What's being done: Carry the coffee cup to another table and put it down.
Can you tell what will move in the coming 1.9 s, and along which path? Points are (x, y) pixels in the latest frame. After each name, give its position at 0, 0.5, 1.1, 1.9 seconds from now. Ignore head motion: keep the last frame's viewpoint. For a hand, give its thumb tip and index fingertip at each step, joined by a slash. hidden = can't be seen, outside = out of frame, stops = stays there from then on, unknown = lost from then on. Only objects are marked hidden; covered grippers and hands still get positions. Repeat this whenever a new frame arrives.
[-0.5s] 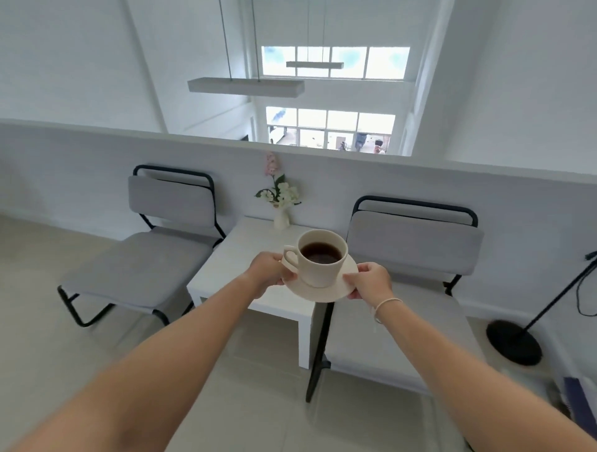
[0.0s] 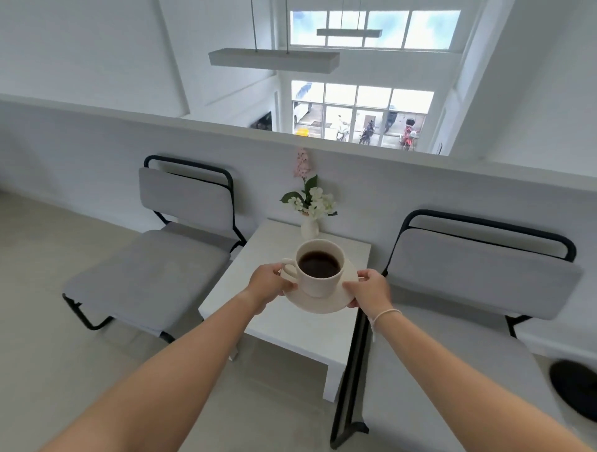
white coffee cup with saucer: (319, 276) (287, 260) (289, 286) (289, 298)
left hand: (292, 289)/(299, 277) (268, 260)/(274, 253) (274, 287)/(279, 280) (275, 297)/(279, 292)
right hand: (346, 285)/(350, 278) (302, 269)/(308, 265) (302, 292)/(307, 288) (302, 304)/(307, 301)

